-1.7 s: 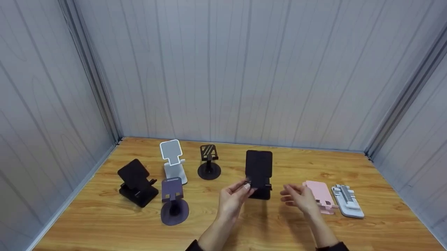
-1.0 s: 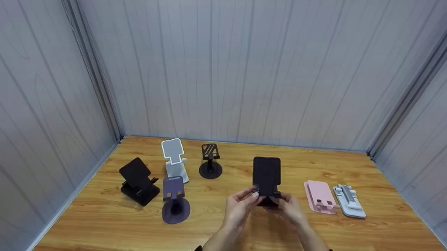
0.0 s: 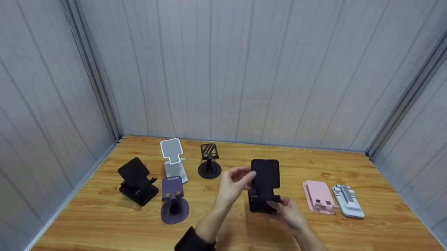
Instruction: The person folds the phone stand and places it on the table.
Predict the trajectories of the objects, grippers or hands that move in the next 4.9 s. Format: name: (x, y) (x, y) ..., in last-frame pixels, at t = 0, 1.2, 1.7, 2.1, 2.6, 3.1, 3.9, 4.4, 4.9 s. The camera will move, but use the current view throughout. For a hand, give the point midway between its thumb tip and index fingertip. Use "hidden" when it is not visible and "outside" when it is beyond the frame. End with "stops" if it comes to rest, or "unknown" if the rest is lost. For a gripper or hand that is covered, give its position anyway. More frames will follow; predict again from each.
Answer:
black folding phone stand: (264, 185) (262, 190) (262, 191) (263, 189) (262, 189) (259, 186) (257, 186) (255, 189) (254, 190)
left hand: (251, 170) (251, 170) (252, 174) (255, 187) (256, 191) (253, 183) (251, 180) (249, 180) (248, 177)

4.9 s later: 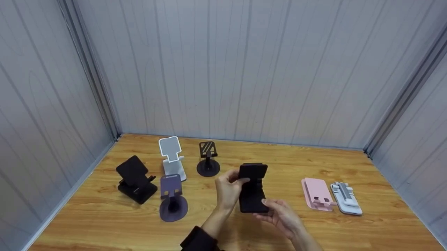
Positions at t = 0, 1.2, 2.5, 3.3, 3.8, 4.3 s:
black folding phone stand: (253, 188) (257, 186) (262, 189) stops
left hand: (246, 174) (250, 163) (252, 194) (255, 199) (252, 189) (249, 190)
right hand: (256, 201) (259, 198) (264, 191) stops

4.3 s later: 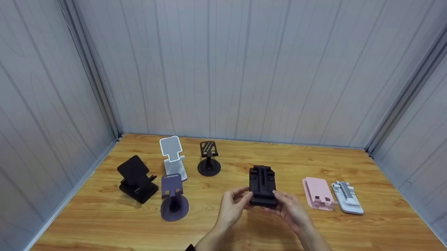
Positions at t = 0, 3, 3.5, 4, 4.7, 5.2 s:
black folding phone stand: (263, 186) hidden hidden hidden (288, 189) (288, 189)
purple round-base phone stand: (173, 197) (173, 197) (178, 193) (200, 188) (236, 192) (245, 194)
left hand: (250, 189) (164, 188) (170, 184) (190, 180) (227, 184) (236, 187)

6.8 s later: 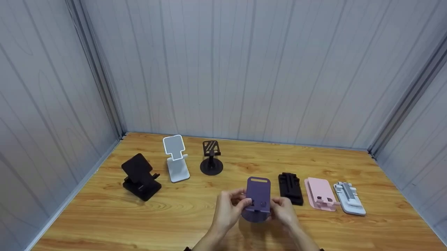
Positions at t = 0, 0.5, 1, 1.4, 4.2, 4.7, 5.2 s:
purple round-base phone stand: (257, 199) (259, 201) (261, 205) (261, 208) (255, 209) stops
left hand: (250, 195) (252, 199) (254, 204) (254, 208) (247, 199) stops

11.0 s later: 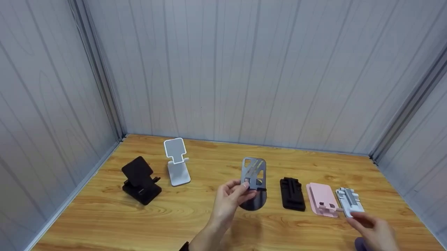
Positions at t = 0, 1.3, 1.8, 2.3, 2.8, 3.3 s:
dark slotted metal phone stand: (254, 183) (272, 195) (272, 198) (263, 206) (260, 208) (265, 209)
left hand: (247, 180) (267, 195) (267, 200) (254, 190) (252, 190) (257, 193)
right hand: (342, 214) (274, 201) (273, 206) (268, 213) unknown

